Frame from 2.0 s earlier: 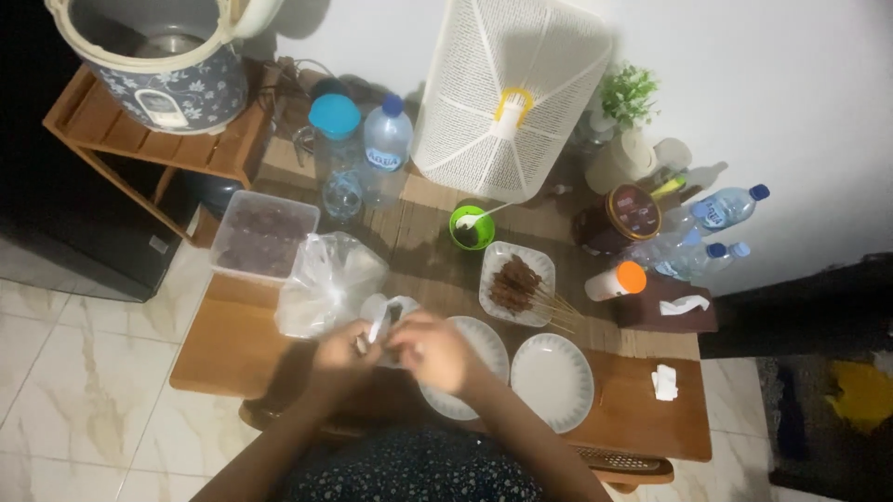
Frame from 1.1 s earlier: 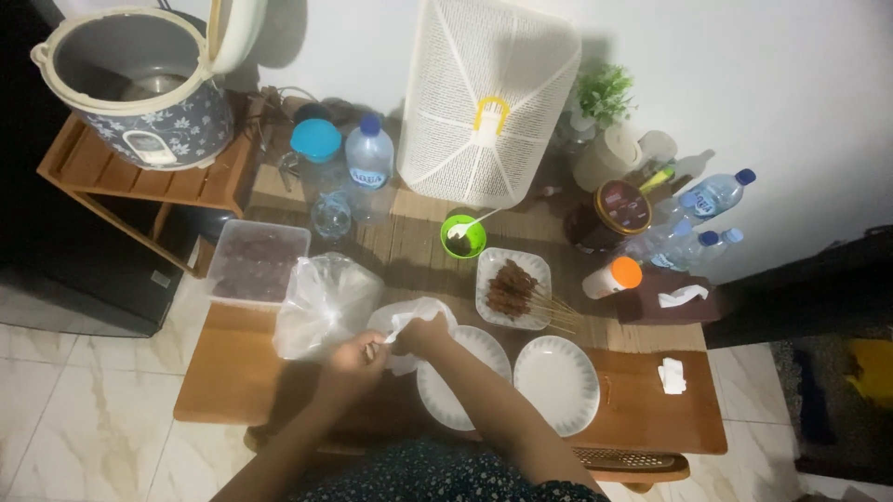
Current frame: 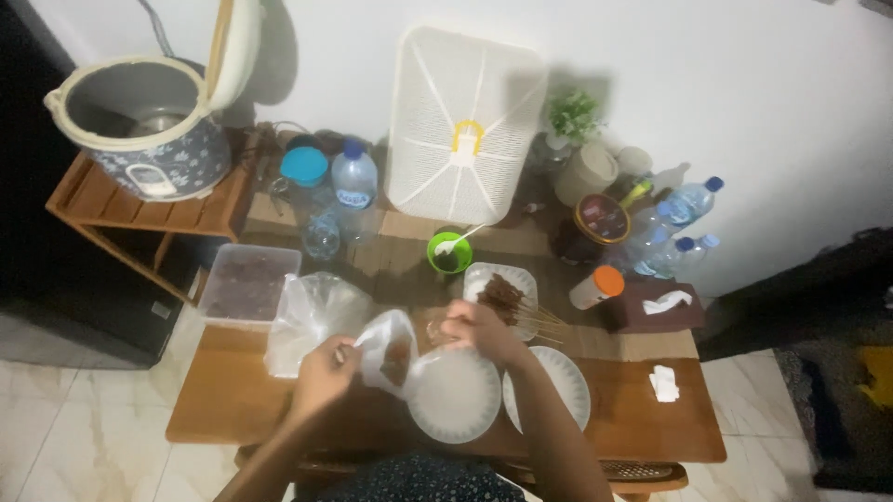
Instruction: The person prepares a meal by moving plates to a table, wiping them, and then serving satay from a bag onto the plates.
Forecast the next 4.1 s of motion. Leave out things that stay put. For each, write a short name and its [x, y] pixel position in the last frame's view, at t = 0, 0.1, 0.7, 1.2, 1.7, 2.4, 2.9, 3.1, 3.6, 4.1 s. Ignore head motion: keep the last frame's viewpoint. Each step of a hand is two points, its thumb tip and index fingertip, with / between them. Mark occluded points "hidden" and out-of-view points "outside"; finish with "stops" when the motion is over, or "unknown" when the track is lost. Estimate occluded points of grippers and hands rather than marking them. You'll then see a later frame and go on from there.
clear packet of brown sauce: [440, 332] [456, 344] [490, 346] [557, 347] [619, 355] [596, 342] [595, 339] [611, 351] [622, 368] [625, 369]
left hand: [357, 351]/[360, 348] [355, 351]/[357, 342] [463, 345]/[455, 334] [533, 324]/[533, 330] [604, 328]/[593, 338] [573, 343]/[574, 355] [573, 345]/[569, 361] [596, 348]/[574, 327] [632, 374]/[621, 367] [632, 376]/[617, 368]
right hand: [438, 334]/[446, 340] [464, 334]/[475, 337] [513, 340]/[517, 347] [573, 355]/[584, 360] [642, 354]/[645, 353] [629, 343]/[611, 355] [631, 353]/[622, 357] [638, 357]/[638, 369] [649, 363]/[647, 358] [656, 360]/[657, 357]

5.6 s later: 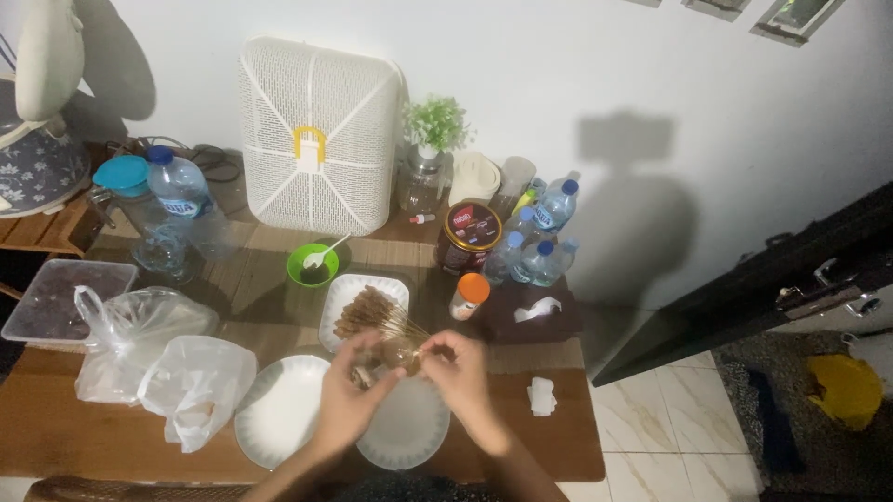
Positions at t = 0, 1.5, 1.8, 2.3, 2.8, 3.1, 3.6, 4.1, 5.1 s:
clear packet of brown sauce: [395, 358] [407, 366] [406, 373] [425, 356] [422, 391] [413, 381] [395, 349] [375, 320] [361, 321]
left hand: [402, 376]/[384, 335] [403, 355]/[407, 344] [404, 353]/[405, 348] [424, 343]/[428, 344] [408, 337]/[407, 346] [397, 317]/[396, 327] [356, 319]/[358, 311] [275, 471]/[283, 470] [221, 482]/[223, 480]
right hand: [418, 356]/[417, 355] [414, 363]/[412, 357] [419, 361]/[415, 365] [415, 355]/[416, 342] [414, 377]/[411, 377] [402, 403]/[392, 361] [382, 352]/[379, 348] [370, 334]/[370, 330] [356, 323]/[363, 331]

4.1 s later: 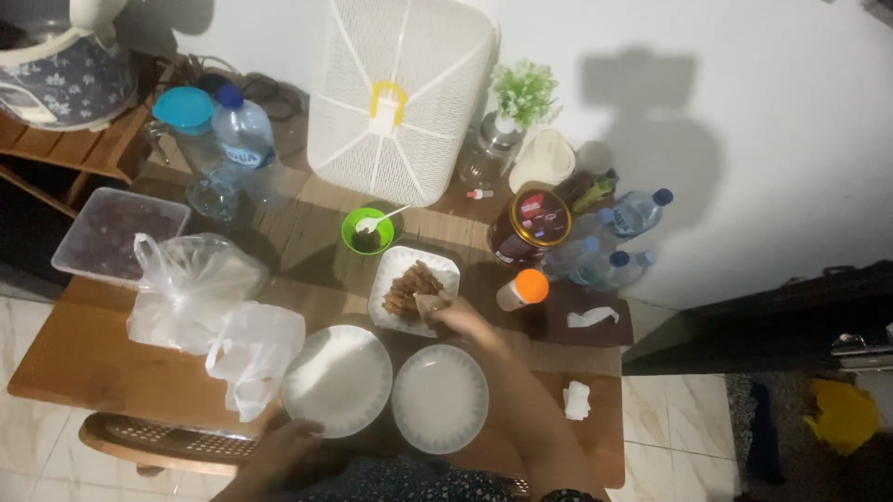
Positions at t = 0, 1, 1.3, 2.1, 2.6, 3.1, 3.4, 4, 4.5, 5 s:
left hand: [321, 438]/[326, 436] [271, 443]/[269, 437] [275, 444]/[276, 442] [297, 465]/[296, 467] [296, 467]/[295, 469] [395, 314]/[391, 316] [420, 296]/[410, 298] [418, 295]/[414, 294] [406, 283]/[405, 285] [427, 297]/[423, 301]
right hand: [427, 321]/[426, 316] [412, 305]/[416, 313] [408, 295]/[403, 294] [435, 301]/[433, 306] [430, 300]/[428, 300] [427, 314]/[425, 289] [434, 317]/[425, 289] [442, 305]/[431, 293] [436, 316]/[442, 288] [439, 309]/[440, 280]

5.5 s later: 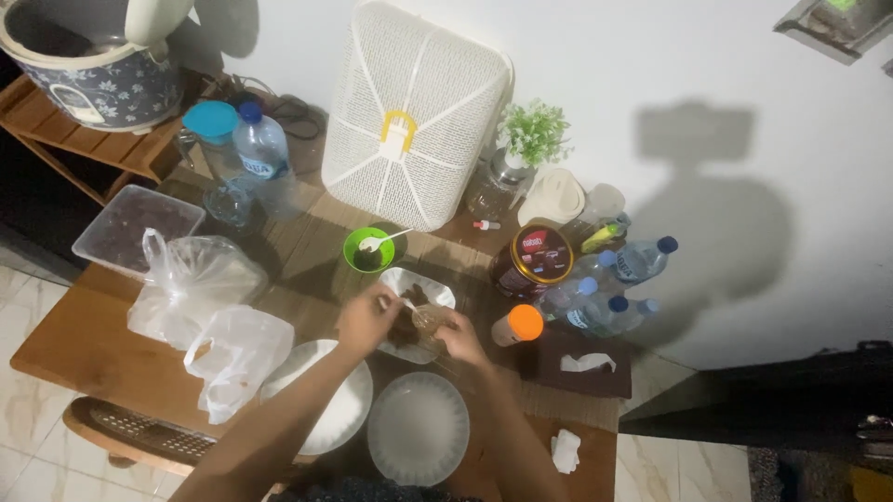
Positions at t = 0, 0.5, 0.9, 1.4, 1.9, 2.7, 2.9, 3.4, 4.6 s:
clear packet of brown sauce: [428, 321] [419, 323] [408, 322] [411, 307] [424, 294] [414, 315] [414, 317] [408, 311] [419, 288]
left hand: [399, 303]/[398, 304] [365, 329]/[368, 336] [270, 420]/[276, 424] [192, 417]/[193, 421] [187, 377]/[172, 387] [133, 401]/[110, 393] [143, 369]/[93, 356] [410, 323]/[412, 301] [429, 295]/[433, 285]
right hand: [428, 333]/[438, 308] [428, 324]/[425, 321] [415, 316]/[414, 322] [427, 301]/[415, 297] [436, 282]/[437, 278] [420, 317]/[424, 327] [413, 323]/[412, 332] [411, 319]/[402, 310] [423, 279]/[418, 277]

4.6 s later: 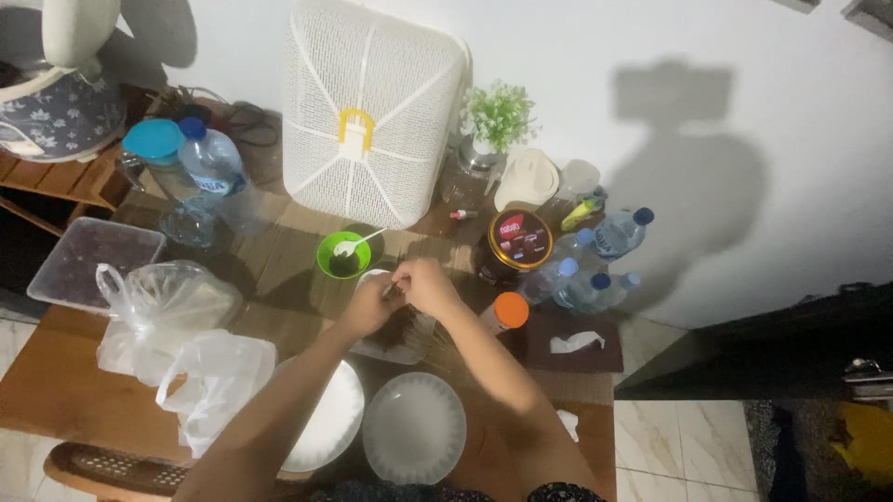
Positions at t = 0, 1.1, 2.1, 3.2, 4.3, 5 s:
clear packet of brown sauce: [396, 290] [379, 304] [395, 304] [391, 318] [389, 313] [407, 307]
left hand: [408, 296]/[411, 286] [393, 315]/[390, 306] [393, 300]/[399, 298] [376, 316]/[384, 309] [380, 311]/[385, 306] [401, 295]/[404, 292]
right hand: [400, 282]/[394, 280] [386, 303]/[387, 301] [383, 314]/[394, 291] [386, 323]/[381, 313] [384, 325]/[384, 319] [407, 308]/[401, 307]

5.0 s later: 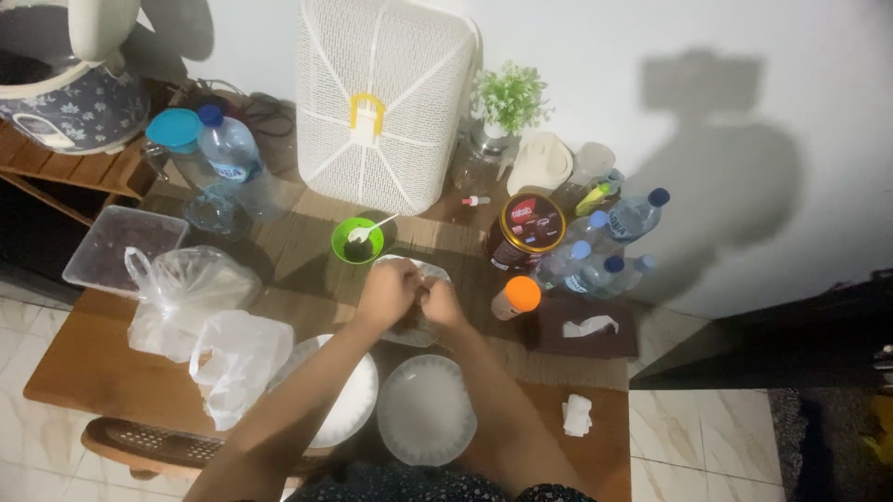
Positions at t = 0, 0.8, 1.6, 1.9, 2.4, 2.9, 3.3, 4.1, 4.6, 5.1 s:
clear packet of brown sauce: [420, 290] [422, 272] [422, 269] [419, 271] [413, 273] [415, 281] [425, 292] [454, 317] [440, 326] [449, 335]
left hand: [414, 277]/[417, 274] [422, 262]/[422, 261] [418, 257]/[420, 254] [417, 257]/[419, 255] [406, 263]/[410, 260] [390, 277]/[385, 259] [248, 405]/[182, 397] [257, 422]/[259, 404] [220, 409]/[190, 389] [235, 394]/[224, 371]
right hand: [421, 291]/[415, 291] [426, 275]/[420, 277] [424, 274]/[422, 280] [419, 276]/[418, 282] [414, 280]/[416, 283] [416, 275]/[416, 271] [434, 283]/[434, 281] [460, 313]/[465, 307] [453, 323]/[457, 319] [461, 332]/[461, 332]

